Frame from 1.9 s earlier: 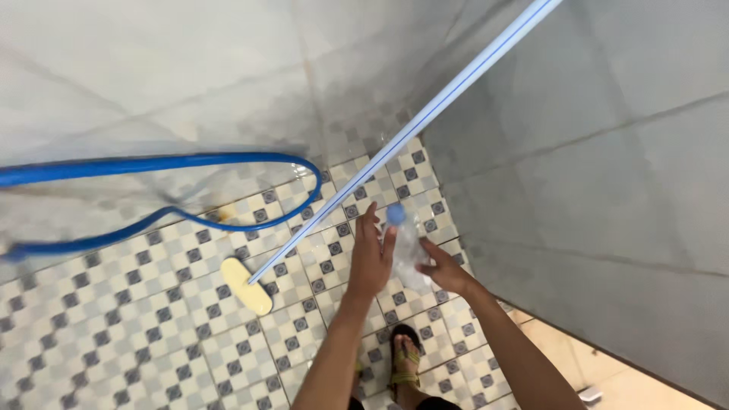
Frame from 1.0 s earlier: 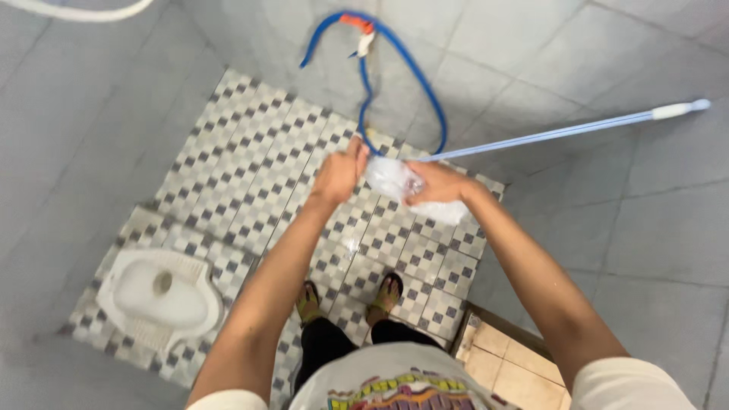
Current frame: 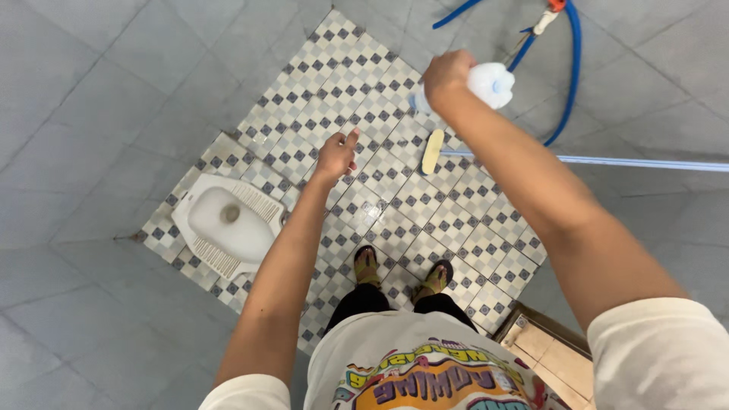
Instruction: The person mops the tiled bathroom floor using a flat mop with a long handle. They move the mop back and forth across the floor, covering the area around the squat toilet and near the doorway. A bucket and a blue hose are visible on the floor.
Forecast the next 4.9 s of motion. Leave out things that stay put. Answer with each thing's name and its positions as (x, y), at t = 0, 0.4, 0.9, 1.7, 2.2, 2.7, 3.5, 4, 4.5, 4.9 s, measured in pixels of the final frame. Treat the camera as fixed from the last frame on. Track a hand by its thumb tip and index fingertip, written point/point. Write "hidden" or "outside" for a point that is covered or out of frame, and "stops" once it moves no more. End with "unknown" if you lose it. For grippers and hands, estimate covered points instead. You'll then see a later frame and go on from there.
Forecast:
clear plastic bottle: (469, 89) (524, 139) (503, 161) (484, 170) (495, 189) (558, 234) (638, 402) (551, 396) (523, 363) (529, 368)
left hand: (357, 129)/(350, 148) (360, 137)/(359, 155) (383, 146)/(380, 163) (370, 156)/(373, 159) (418, 140)/(421, 145) (514, 182)/(509, 177) (647, 345)/(645, 346) (554, 379)/(560, 380) (499, 337)/(498, 330) (485, 324)/(487, 323)
right hand: (442, 90)/(442, 80) (503, 141)/(501, 134) (496, 177)/(504, 159) (477, 182)/(493, 169) (480, 204)/(487, 184) (524, 245)/(541, 223) (566, 361)/(556, 359) (488, 368)/(494, 394) (469, 348)/(468, 355) (475, 351)/(476, 351)

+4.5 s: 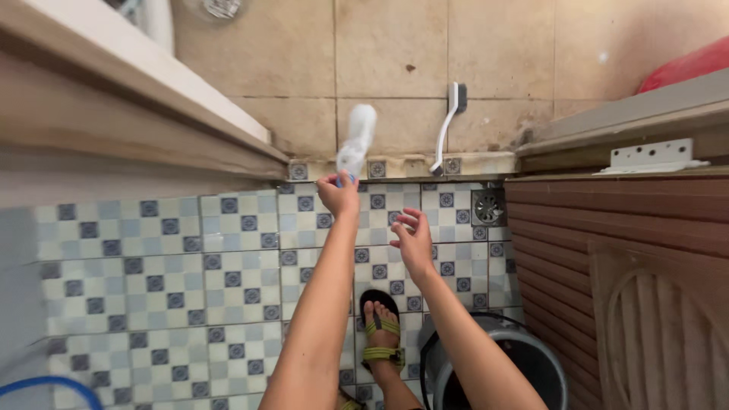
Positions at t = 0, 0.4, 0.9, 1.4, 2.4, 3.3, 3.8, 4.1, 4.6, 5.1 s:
left hand: (345, 170)/(337, 174) (343, 204)/(339, 198) outside outside outside outside outside outside outside outside
right hand: (394, 225)/(404, 210) (393, 232)/(391, 222) (22, 391)/(12, 396) outside unknown

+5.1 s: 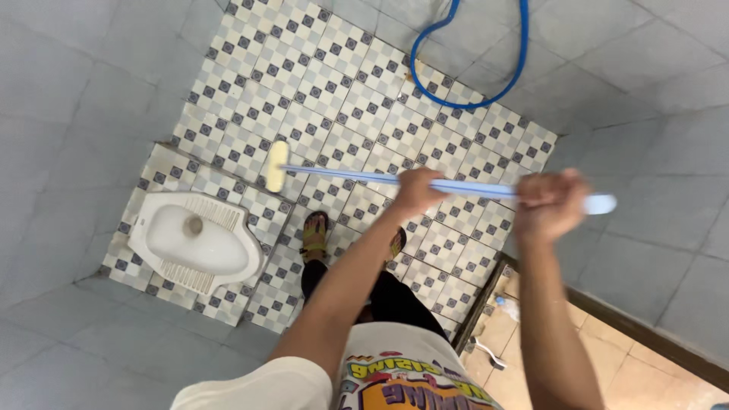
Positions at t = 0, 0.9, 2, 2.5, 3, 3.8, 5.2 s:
long-handled mop with yellow head: (427, 183) (347, 157) (472, 181) (503, 158) (441, 70) (530, 109) (553, 273)
left hand: (446, 193)/(444, 183) (370, 174)/(369, 160) (481, 206)/(477, 200) (502, 183)/(505, 173) (442, 102)/(444, 95) (525, 144)/(524, 139) (544, 295)/(534, 290)
right hand: (582, 177)/(555, 199) (459, 173)/(441, 172) (635, 236)/(598, 253) (668, 201)/(633, 224) (560, 86)/(533, 99) (718, 143)/(681, 161) outside/(710, 394)

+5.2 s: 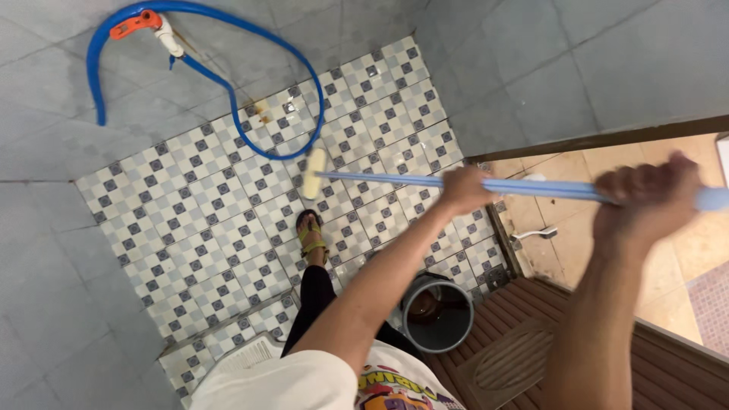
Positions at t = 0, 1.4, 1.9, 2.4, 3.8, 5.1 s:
long-handled mop with yellow head: (484, 184) (466, 171) (416, 171) (429, 181) (467, 198) (498, 179)
left hand: (501, 196)/(493, 197) (449, 177)/(442, 174) (412, 180)/(405, 181) (419, 186)/(417, 185) (451, 202)/(451, 197) (479, 177)/(480, 174)
right hand: (687, 159)/(662, 185) (610, 194)/(588, 227) (520, 199)/(504, 217) (537, 222)/(517, 246) (585, 271)/(552, 285) (609, 242)/(575, 257)

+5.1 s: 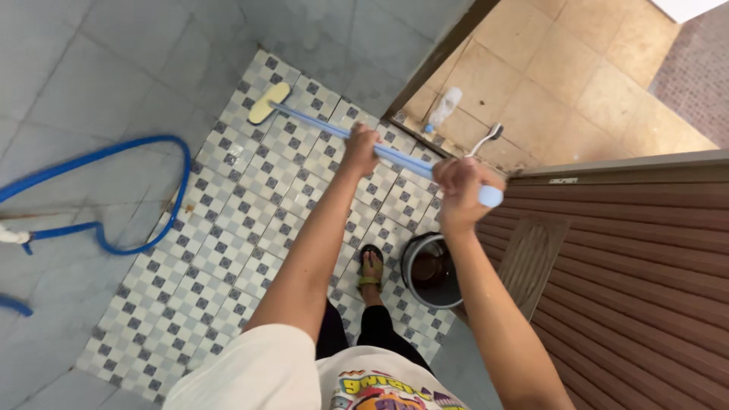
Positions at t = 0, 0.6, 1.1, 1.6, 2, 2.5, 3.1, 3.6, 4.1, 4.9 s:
long-handled mop with yellow head: (376, 149) (353, 142) (373, 125) (420, 130) (369, 106) (496, 154) (534, 178) (431, 154) (486, 187) (459, 199)
left hand: (378, 145)/(377, 143) (360, 136)/(353, 140) (378, 134)/(376, 128) (412, 144)/(413, 138) (369, 123)/(363, 108) (478, 159)/(479, 140) (512, 182)/(510, 165) (412, 158)/(417, 152) (451, 190)/(463, 182) (429, 206)/(440, 186)
right hand: (470, 162)/(455, 191) (426, 163)/(416, 190) (466, 140)/(452, 166) (537, 142)/(523, 173) (459, 114)/(442, 139) (654, 160)/(635, 189) (726, 191)/(693, 223) (556, 158)/(547, 184) (656, 184)/(627, 213) (631, 176)/(595, 209)

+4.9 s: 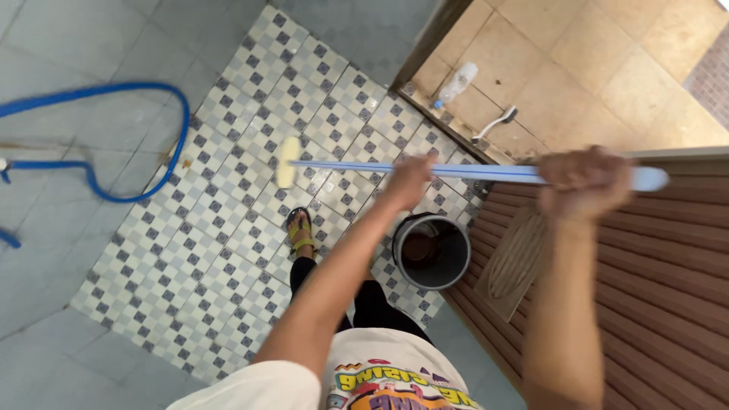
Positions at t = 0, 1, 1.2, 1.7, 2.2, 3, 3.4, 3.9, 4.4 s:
long-handled mop with yellow head: (450, 171) (319, 210) (364, 168) (286, 259) (274, 266) (476, 152) (517, 161) (498, 191) (476, 182)
left hand: (422, 179)/(435, 158) (328, 211)/(324, 202) (375, 160)/(369, 140) (297, 254)/(285, 235) (287, 266)/(272, 247) (432, 154)/(442, 138) (486, 164)/(491, 151) (394, 226)/(397, 218) (393, 244)/(389, 236)
right hand: (635, 152)/(591, 188) (405, 134)/(410, 169) (496, 42)/(512, 89) (305, 201)/(334, 216) (279, 212)/(312, 226) (637, 119)/(623, 159) (515, 170)/(534, 160) (494, 181)/(506, 182) (480, 178)/(492, 177)

